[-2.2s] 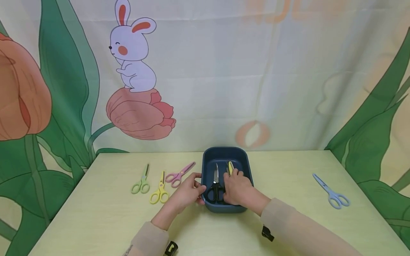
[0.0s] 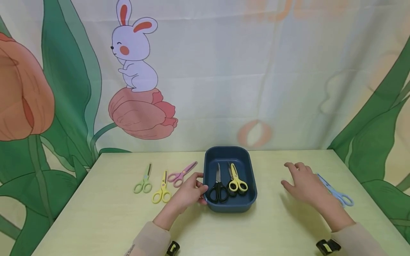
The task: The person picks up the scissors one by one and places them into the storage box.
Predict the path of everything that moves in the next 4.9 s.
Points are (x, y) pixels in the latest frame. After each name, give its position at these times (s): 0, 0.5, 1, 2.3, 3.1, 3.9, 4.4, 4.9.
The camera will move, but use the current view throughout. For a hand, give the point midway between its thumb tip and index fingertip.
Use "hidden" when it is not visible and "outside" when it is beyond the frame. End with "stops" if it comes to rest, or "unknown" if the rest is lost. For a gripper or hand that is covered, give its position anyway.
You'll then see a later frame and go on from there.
light blue scissors: (334, 191) (330, 188) (326, 184) (303, 181) (302, 182) (302, 181) (302, 177) (301, 174)
right hand: (270, 168) (293, 174) (302, 180) (280, 178) (286, 183) (283, 184) (281, 181) (280, 178)

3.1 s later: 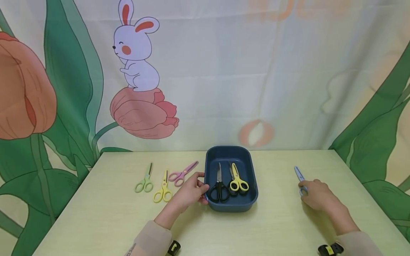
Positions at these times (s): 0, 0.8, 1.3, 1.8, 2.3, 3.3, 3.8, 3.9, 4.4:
light blue scissors: (304, 182) (303, 181) (303, 177) (302, 174) (299, 169) (281, 163) (268, 161) (264, 161) (251, 164)
right hand: (287, 183) (285, 184) (282, 181) (281, 178) (279, 174) (263, 170) (252, 169) (250, 169) (237, 171)

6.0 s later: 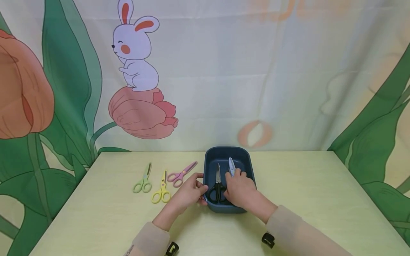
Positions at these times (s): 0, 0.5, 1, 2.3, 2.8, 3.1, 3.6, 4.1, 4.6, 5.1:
left hand: (202, 175) (202, 175) (202, 175) (202, 174) (202, 175) (202, 175) (192, 168) (185, 172) (184, 175) (182, 179)
right hand: (220, 178) (221, 180) (223, 176) (243, 167) stops

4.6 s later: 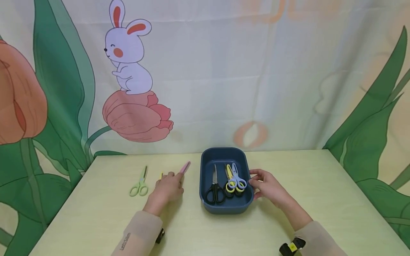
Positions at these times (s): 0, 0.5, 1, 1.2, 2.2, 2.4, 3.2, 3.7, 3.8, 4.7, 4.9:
pink scissors: (181, 174) (180, 174) (180, 174) (180, 174) (178, 163) (180, 160) (201, 161) (214, 165) (216, 166) (217, 175) (218, 176)
left hand: (181, 176) (179, 181) (180, 178) (181, 176) (180, 168) (182, 167) (201, 169) (213, 174) (214, 175) (217, 180) (217, 182)

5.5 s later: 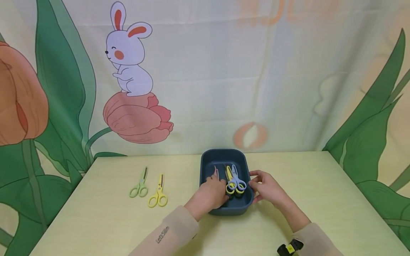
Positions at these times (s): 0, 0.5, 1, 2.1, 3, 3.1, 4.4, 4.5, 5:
yellow scissors: (160, 192) (160, 192) (160, 192) hidden (161, 188) (161, 188) (161, 186) (162, 185) (167, 178)
left hand: (218, 183) (218, 180) (211, 177) (174, 180) (166, 192) (166, 192) (166, 188) (167, 188) (172, 182)

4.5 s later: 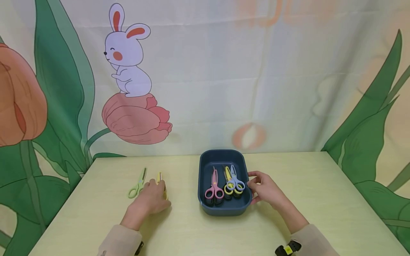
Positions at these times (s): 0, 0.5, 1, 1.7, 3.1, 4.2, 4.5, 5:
yellow scissors: (160, 186) (165, 179) (171, 174) (186, 167) (216, 171) (221, 178) stops
left hand: (165, 189) (170, 183) (176, 178) (188, 173) (214, 178) (220, 181) stops

